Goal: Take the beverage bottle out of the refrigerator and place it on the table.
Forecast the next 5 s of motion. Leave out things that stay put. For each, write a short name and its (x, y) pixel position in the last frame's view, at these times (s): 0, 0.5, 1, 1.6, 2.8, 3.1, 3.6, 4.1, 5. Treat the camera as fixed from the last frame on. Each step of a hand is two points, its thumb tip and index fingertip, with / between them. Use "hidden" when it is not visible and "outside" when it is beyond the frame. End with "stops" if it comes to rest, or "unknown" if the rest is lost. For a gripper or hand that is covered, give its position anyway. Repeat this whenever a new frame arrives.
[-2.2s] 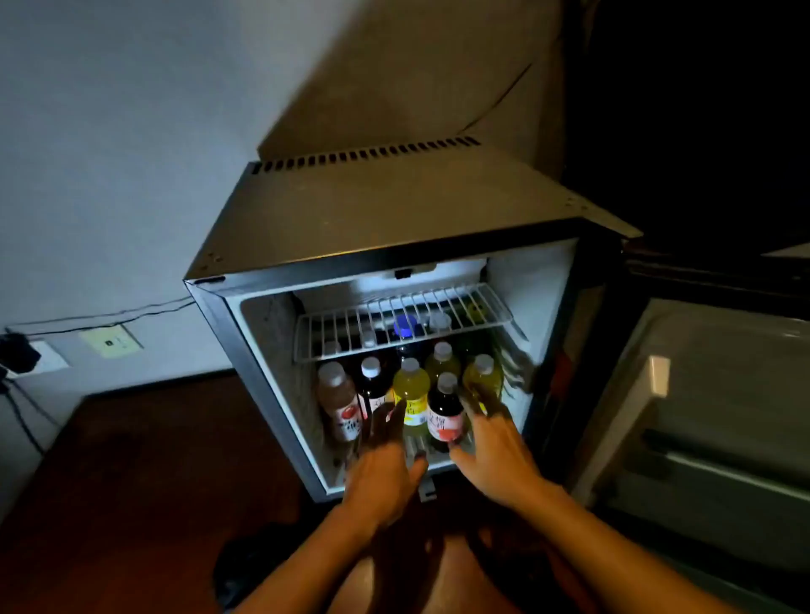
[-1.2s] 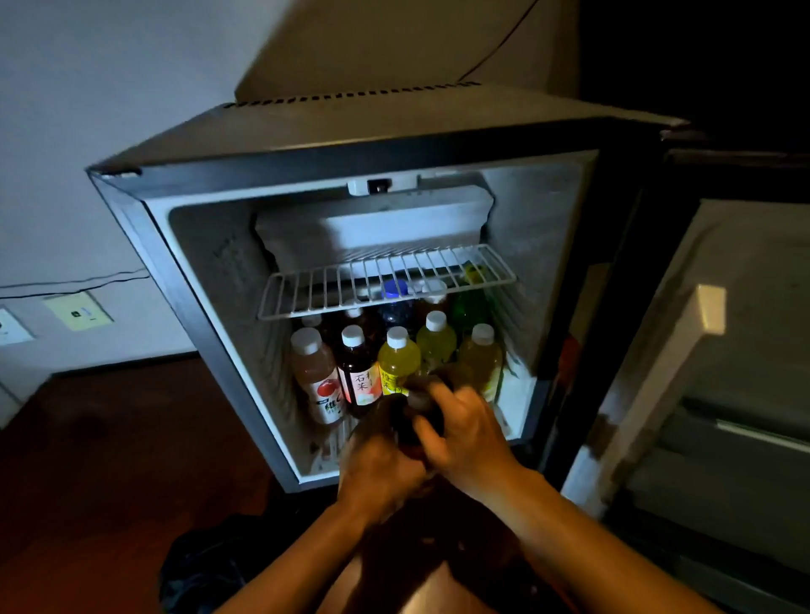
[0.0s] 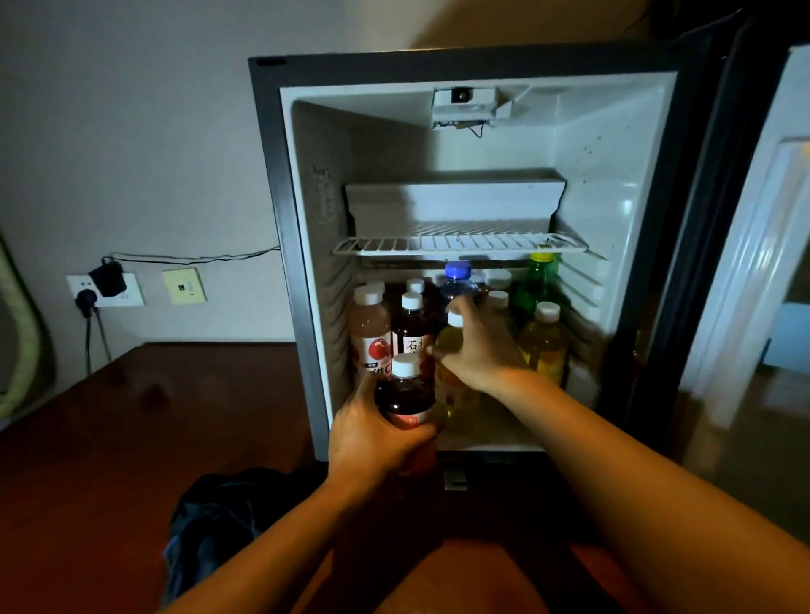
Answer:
dark red drink bottle with pink label: (408, 411) (373, 426) (240, 454) (76, 446) (129, 392) stops
yellow juice bottle with white cap: (456, 367) (458, 402) (337, 432) (146, 412) (185, 379) stops
yellow juice bottle with white cap: (543, 351) (543, 351) (543, 351) (543, 351) (543, 351) (543, 351) (543, 351) (543, 351) (539, 377)
left hand: (449, 424)/(402, 370) (409, 433)/(362, 389) (263, 430)/(221, 400) (100, 415)/(45, 398) (147, 406)/(113, 397) (126, 420)/(86, 414) (219, 420)/(182, 399) (364, 397)/(348, 382) (516, 390)/(494, 345)
right hand: (433, 352)/(446, 304) (428, 386)/(446, 368) (298, 414)/(309, 388) (82, 412)/(132, 386) (163, 396)/(192, 357) (169, 420)/(193, 391) (242, 437)/(259, 390) (400, 406)/(410, 367) (521, 340)/(531, 301)

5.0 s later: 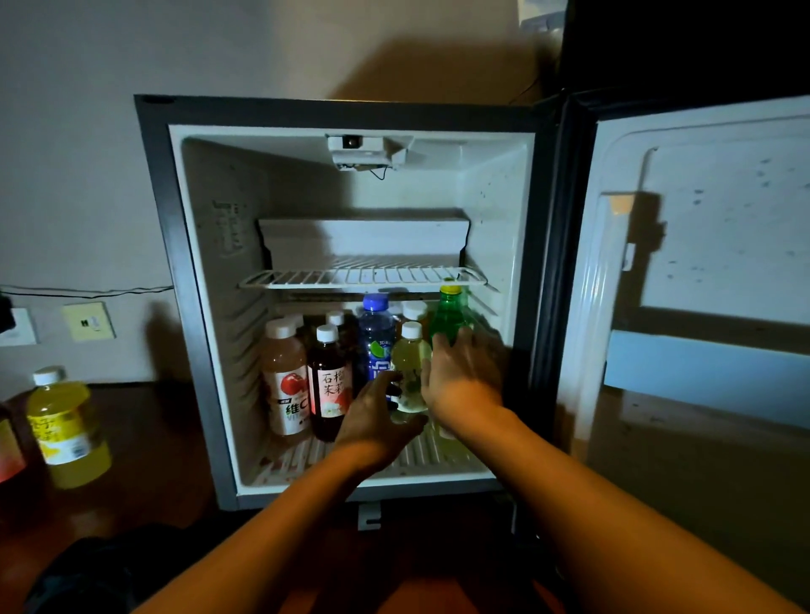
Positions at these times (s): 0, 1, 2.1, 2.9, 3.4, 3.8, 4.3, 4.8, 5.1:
yellow juice bottle with white cap: (453, 405) (369, 418) (345, 434) (177, 468) outside outside outside outside outside
clear bottle with green grape label: (411, 370) (404, 381) (401, 421) (257, 453) (80, 477) outside outside outside outside
left hand: (426, 419)/(406, 376) (404, 426)/(362, 378) (372, 460)/(347, 424) (192, 506)/(184, 456) outside outside outside outside outside
right hand: (429, 369)/(439, 331) (402, 367)/(395, 317) (373, 429)/(381, 402) (212, 494)/(228, 424) outside/(50, 452) outside outside outside outside

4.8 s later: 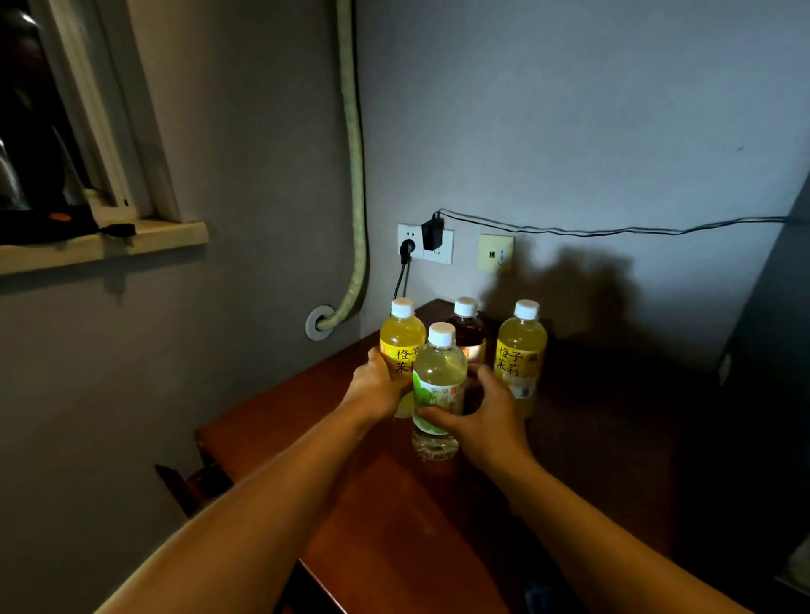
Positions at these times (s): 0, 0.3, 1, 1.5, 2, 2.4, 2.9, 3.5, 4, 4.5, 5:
yellow juice bottle with white cap: (401, 358) (403, 351) (394, 327) stops
clear bottle with green grape label: (438, 392) (428, 388) (418, 394) stops
pale pink vitamin C water bottle: outside outside outside outside outside outside outside outside outside outside (648, 516)
left hand: (411, 376)/(390, 357) (400, 383)/(394, 378) (447, 436)/(428, 417) (629, 532)/(585, 442) outside outside outside outside outside outside (797, 437)/(698, 412)
right hand: (416, 411)/(450, 368) (407, 411)/(438, 377) (472, 454)/(476, 413) (689, 572)/(696, 461) outside outside outside outside outside outside outside

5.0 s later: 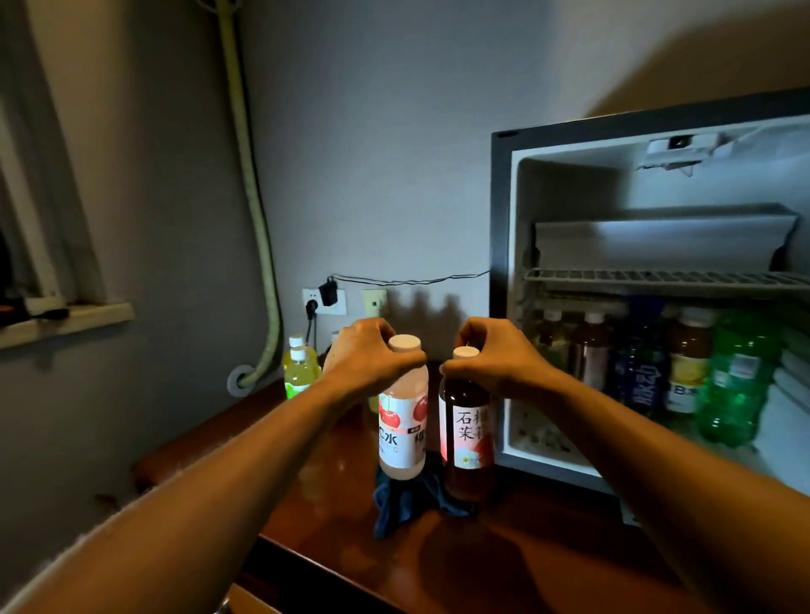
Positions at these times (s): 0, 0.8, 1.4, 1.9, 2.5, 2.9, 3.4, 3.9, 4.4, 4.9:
pale pink vitamin C water bottle: (402, 410) (357, 392) (343, 389) (347, 387) stops
dark pomegranate jasmine tea bottle: (467, 424) (393, 396) (384, 387) stops
left hand: (427, 350)/(400, 350) (365, 347)/(349, 339) (340, 351)/(350, 328) (355, 346)/(346, 330) (382, 367)/(371, 335) (452, 379)/(430, 335) (582, 396)/(560, 360) (675, 374)/(653, 320) (688, 379)/(675, 338) (721, 387)/(705, 335)
right hand: (443, 368)/(456, 353) (375, 359)/(382, 340) (377, 347)/(376, 334) (379, 344)/(379, 337) (398, 368)/(400, 328) (459, 381)/(469, 330) (618, 396)/(621, 359) (697, 362)/(712, 318) (694, 323)/(738, 288) (719, 350)/(728, 326)

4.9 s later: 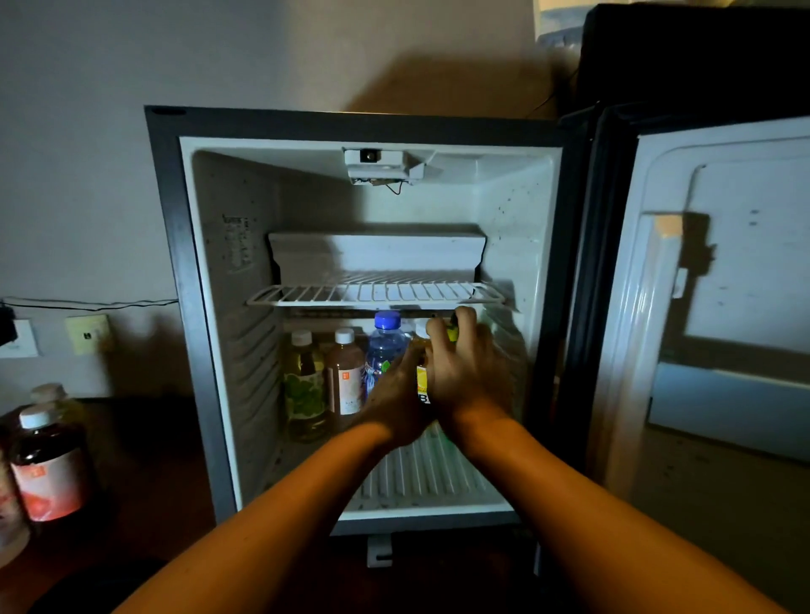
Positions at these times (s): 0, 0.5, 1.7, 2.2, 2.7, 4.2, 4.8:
blue sports drink bottle: (386, 363) (386, 363) (396, 386) (369, 425) (312, 454) outside outside
green soda bottle with yellow cap: (453, 392) (425, 410) (432, 397) (425, 412) (381, 429) outside outside
left hand: (441, 400)/(428, 350) (454, 418)/(436, 388) (423, 332)/(411, 329) (396, 356)/(375, 353) (344, 373)/(323, 373) outside outside
right hand: (435, 365)/(440, 342) (416, 328)/(434, 308) (408, 395)/(430, 381) (387, 402)/(422, 383) (340, 428)/(372, 380) outside outside

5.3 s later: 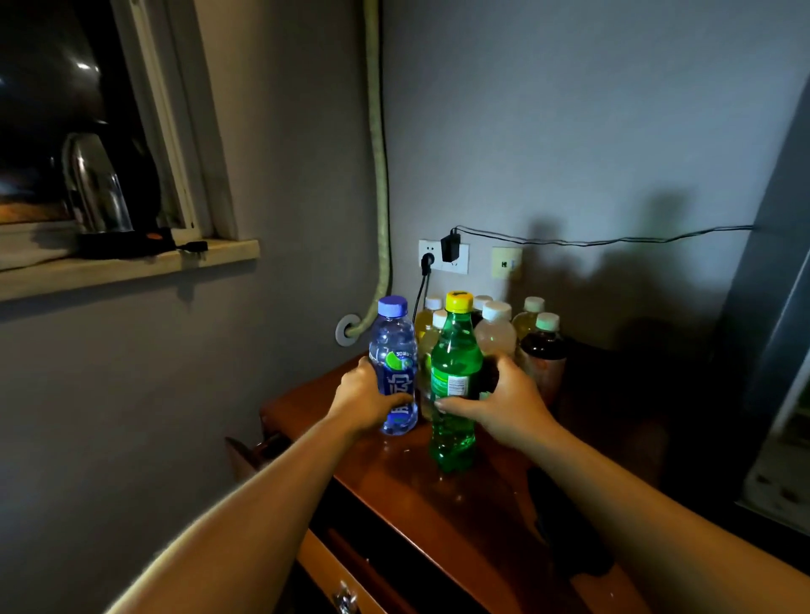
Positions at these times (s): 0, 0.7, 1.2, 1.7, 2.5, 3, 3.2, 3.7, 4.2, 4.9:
green soda bottle with yellow cap: (454, 384) (423, 377) (410, 372) (423, 386) stops
left hand: (411, 398)/(380, 367) (380, 385)/(371, 369) (414, 397)/(390, 374) (516, 429)/(488, 361) outside outside outside outside outside outside
right hand: (435, 405)/(463, 364) (409, 394)/(428, 366) (417, 391)/(431, 365) (532, 428)/(531, 374) outside outside outside outside outside outside

